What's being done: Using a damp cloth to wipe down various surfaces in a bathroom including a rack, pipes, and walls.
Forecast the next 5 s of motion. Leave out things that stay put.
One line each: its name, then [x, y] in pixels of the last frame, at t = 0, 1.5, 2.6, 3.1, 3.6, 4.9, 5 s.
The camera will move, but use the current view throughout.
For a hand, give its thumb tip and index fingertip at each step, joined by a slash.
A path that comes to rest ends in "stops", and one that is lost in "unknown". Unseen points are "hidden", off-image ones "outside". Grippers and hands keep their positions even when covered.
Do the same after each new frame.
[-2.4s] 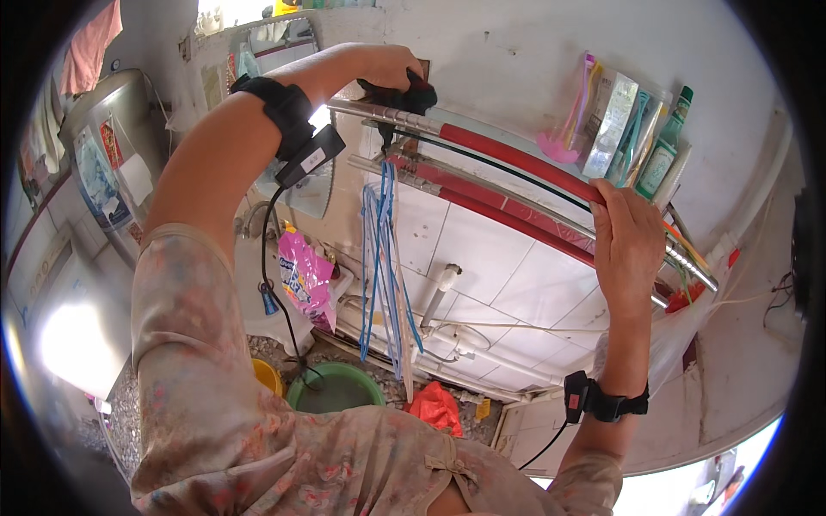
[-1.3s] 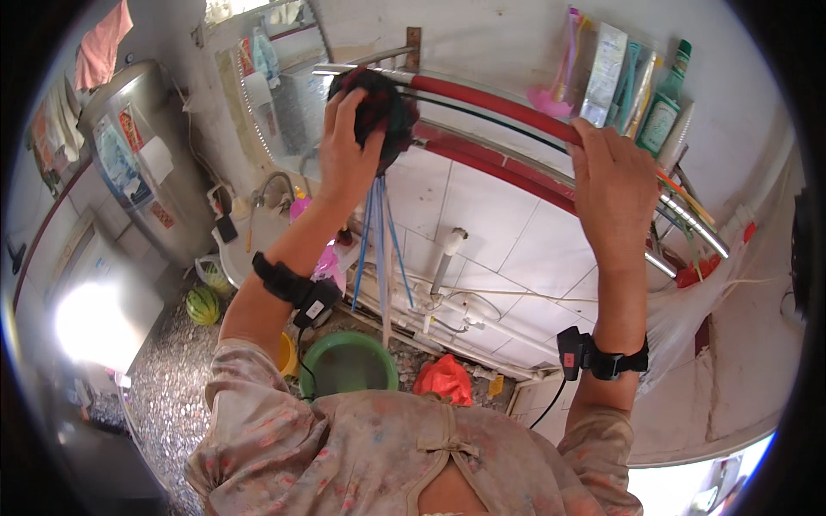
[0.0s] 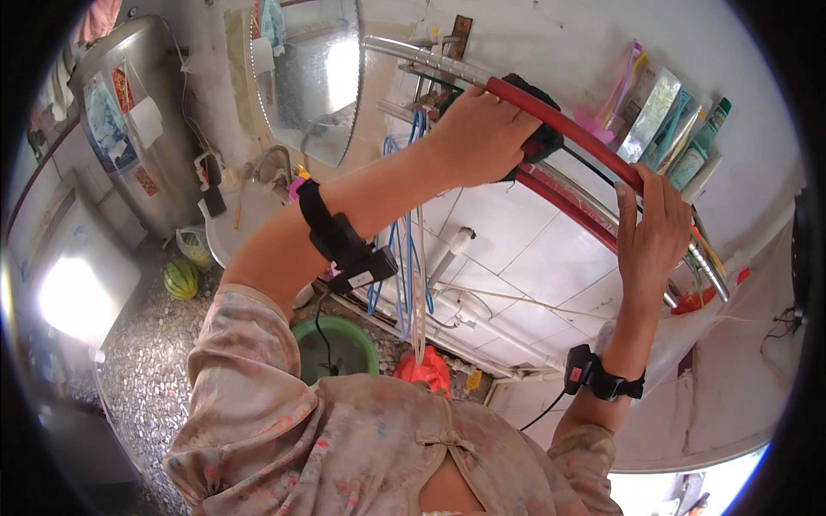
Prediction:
dark red-striped cloth: [534, 121] [466, 238] [540, 302] [420, 135] [483, 146] [508, 190] [460, 230]
bunch of blue and pink hangers: [408, 252] [492, 286] [621, 311] stops
left hand: [513, 145]/[537, 114] [471, 234]/[485, 205] [534, 296]/[551, 275] [395, 116]/[387, 76] [491, 185]/[516, 147] [476, 217]/[491, 182] [451, 223]/[447, 207]
right hand: [621, 182]/[640, 166] [513, 245]/[489, 223] [695, 462]/[697, 442] [582, 305]/[586, 282] [569, 204]/[580, 211] stops

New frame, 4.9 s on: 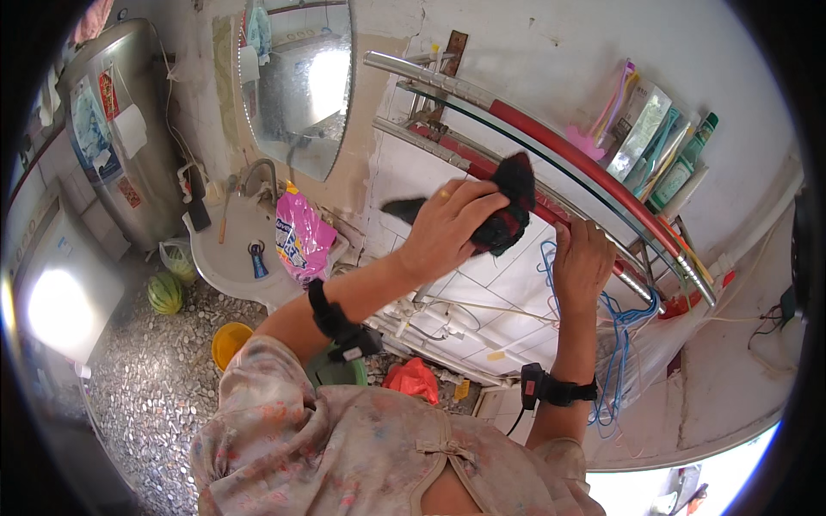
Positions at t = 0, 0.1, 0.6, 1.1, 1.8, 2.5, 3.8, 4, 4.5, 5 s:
dark red-striped cloth: [501, 209] [450, 247] [441, 169] [476, 175] [405, 188] [447, 132] [443, 133] [451, 142] [488, 167] [457, 139]
left hand: [469, 236]/[484, 201] [442, 241]/[437, 225] [444, 180]/[428, 147] [487, 201]/[492, 160] [385, 176]/[402, 165] [423, 124]/[444, 113] [432, 120]/[438, 118] [442, 124]/[451, 121] [482, 142]/[493, 140] [428, 119]/[451, 123]

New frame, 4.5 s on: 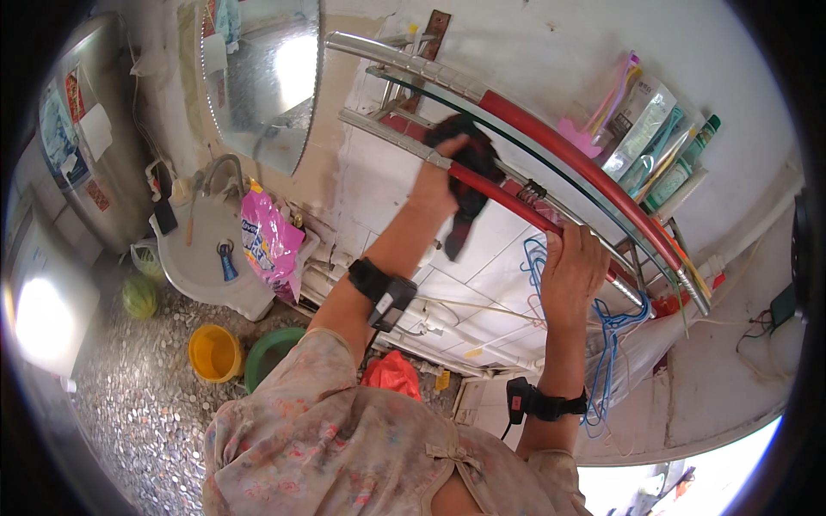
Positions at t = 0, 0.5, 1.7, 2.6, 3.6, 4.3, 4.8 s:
dark red-striped cloth: [470, 165] [436, 134] [326, 107] [347, 137] [389, 110] [373, 142] [358, 150]
left hand: [464, 138]/[476, 135] [404, 111]/[430, 117] [331, 92]/[328, 84] [359, 118]/[353, 101] [387, 99]/[379, 64] [378, 98]/[374, 70] [375, 113]/[360, 85]

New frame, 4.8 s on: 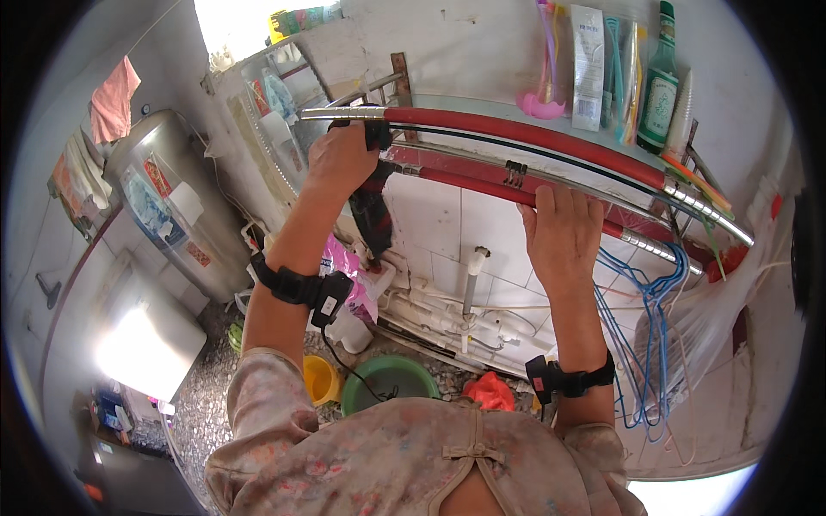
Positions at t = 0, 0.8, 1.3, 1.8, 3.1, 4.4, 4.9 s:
dark red-striped cloth: [370, 181] [372, 191] [378, 167] [356, 197] [362, 158] [379, 161] [371, 169]
left hand: [372, 150]/[358, 134] [375, 152]/[361, 124] [376, 153]/[362, 125] [346, 174]/[342, 155] [366, 158]/[354, 125] [378, 142]/[376, 103] [372, 142]/[375, 101]
right hand: [527, 207]/[545, 203] [528, 210]/[543, 200] [533, 209]/[549, 199] [543, 208]/[560, 201] [545, 211]/[563, 207] [526, 218]/[542, 200] [526, 215]/[541, 200]

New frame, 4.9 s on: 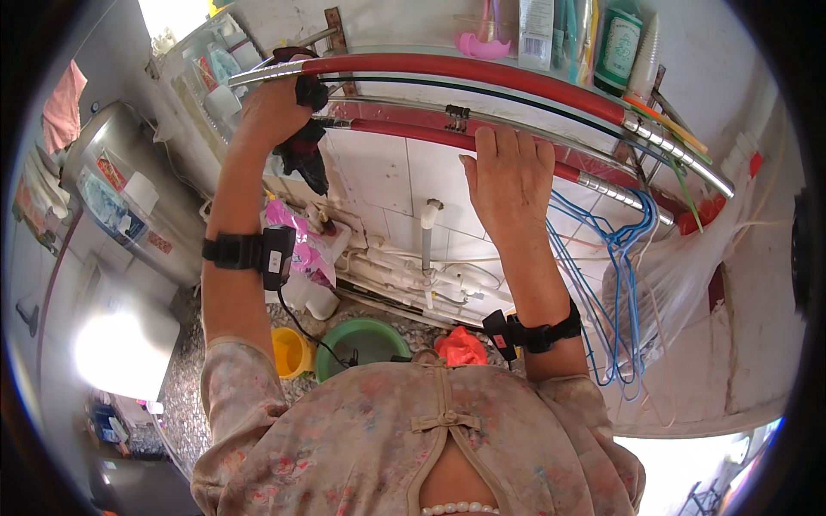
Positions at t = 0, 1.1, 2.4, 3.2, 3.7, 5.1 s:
dark red-striped cloth: [306, 129] [381, 152] [370, 148] [366, 137] [439, 147] [493, 158]
left hand: [306, 102]/[307, 60] [360, 148]/[331, 138] [379, 143]/[351, 142] [386, 129]/[352, 130] [500, 169]/[480, 148] [505, 173]/[502, 145]
right hand: [472, 161]/[486, 145] [503, 153]/[523, 140] [507, 159]/[521, 139] [501, 158]/[518, 139] [504, 163]/[522, 140] [523, 276]/[517, 247]

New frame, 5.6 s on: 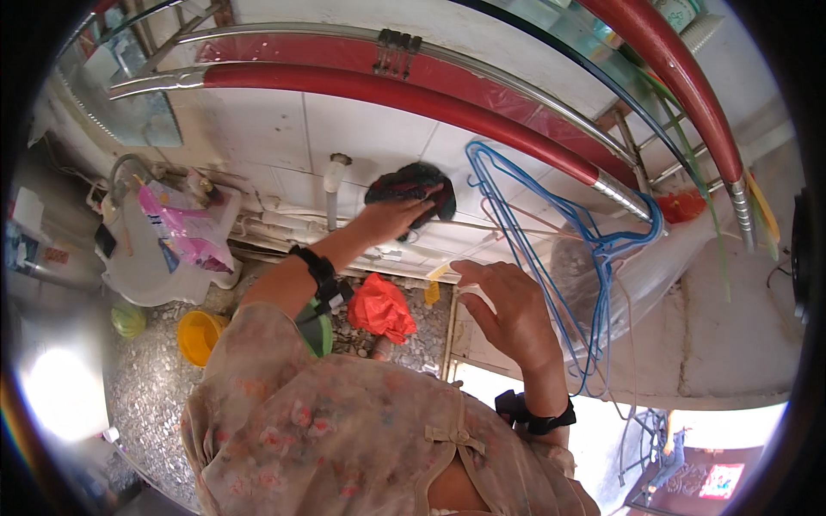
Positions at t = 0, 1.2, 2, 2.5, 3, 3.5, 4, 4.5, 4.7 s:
dark red-striped cloth: [416, 191] [286, 332] stops
left hand: [414, 238]/[432, 211] [296, 422]/[292, 415] [338, 458]/[336, 459] [345, 480]/[346, 481] [365, 420]/[362, 421] [369, 426]/[368, 429] [342, 390]/[342, 393] [281, 325]/[278, 326] [266, 329]/[260, 326]
right hand: [473, 298]/[467, 268] [430, 407]/[430, 403] [455, 407]/[455, 411] [411, 433]/[415, 434] [401, 407]/[404, 406] [396, 394]/[404, 388] [396, 377]/[399, 370] [357, 335]/[359, 332] [346, 326]/[344, 323]

